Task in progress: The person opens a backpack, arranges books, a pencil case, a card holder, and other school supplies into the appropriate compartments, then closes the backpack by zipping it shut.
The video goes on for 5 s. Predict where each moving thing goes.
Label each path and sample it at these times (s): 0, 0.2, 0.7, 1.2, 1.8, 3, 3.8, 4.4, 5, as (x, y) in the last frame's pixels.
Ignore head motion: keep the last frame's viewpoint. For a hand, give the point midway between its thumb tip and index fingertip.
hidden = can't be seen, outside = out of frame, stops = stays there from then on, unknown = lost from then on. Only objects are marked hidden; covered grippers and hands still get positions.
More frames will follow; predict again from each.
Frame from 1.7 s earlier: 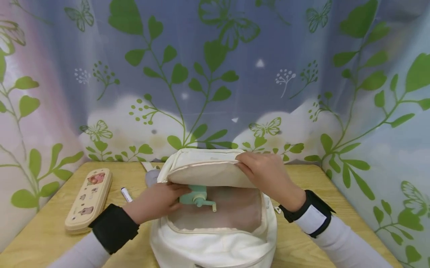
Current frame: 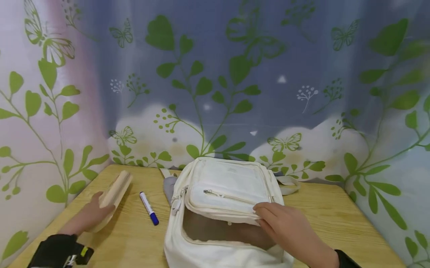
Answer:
cream pencil case: (110, 201) (105, 200) (157, 237) (239, 222) hidden hidden hidden hidden hidden
left hand: (116, 195) (103, 197) (138, 229) (234, 226) (258, 198) (181, 227) (183, 190) (178, 231) (220, 259)
right hand: (254, 212) (255, 199) (255, 188) (258, 188) (254, 190) (244, 252) (229, 208) (228, 210) unknown

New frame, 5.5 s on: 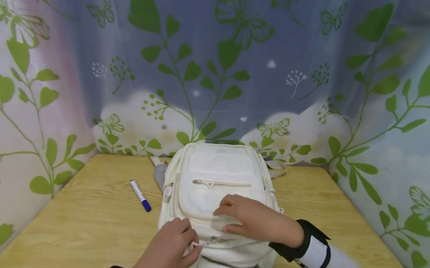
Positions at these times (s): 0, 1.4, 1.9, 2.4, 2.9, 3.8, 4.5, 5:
left hand: (202, 240) (207, 232) (203, 237) (203, 237) (205, 234) (215, 231) (223, 224) (235, 227)
right hand: (218, 220) (266, 237) (278, 206) (267, 175) (263, 179) (270, 213) (230, 226) (241, 221)

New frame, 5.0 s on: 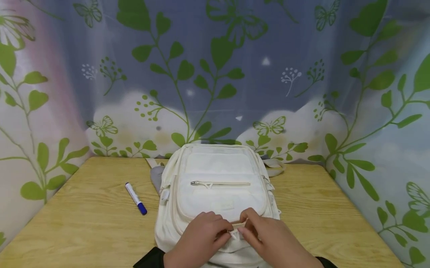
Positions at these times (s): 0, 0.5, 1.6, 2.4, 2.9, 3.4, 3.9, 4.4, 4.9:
white marker with blue cap: (136, 199) (136, 199) (136, 199) (136, 199) (137, 198) (178, 196) (223, 192) (229, 203) hidden
left hand: (232, 228) (226, 226) (169, 195) (141, 193) (141, 203) (158, 206) (207, 189) (208, 199) (172, 185)
right hand: (238, 222) (236, 219) (240, 217) (243, 183) (240, 163) (240, 166) (240, 171) (240, 184) (237, 217)

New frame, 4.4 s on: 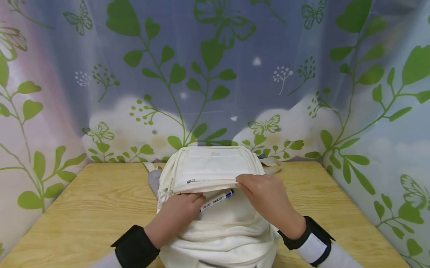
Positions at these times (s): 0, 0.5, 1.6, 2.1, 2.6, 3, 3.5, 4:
left hand: (204, 200) (168, 187) (179, 221) (218, 223) (213, 221) (196, 215) (196, 217) unknown
right hand: (236, 183) (234, 217) (223, 213) (219, 216) (212, 223) (224, 230) (246, 225) unknown

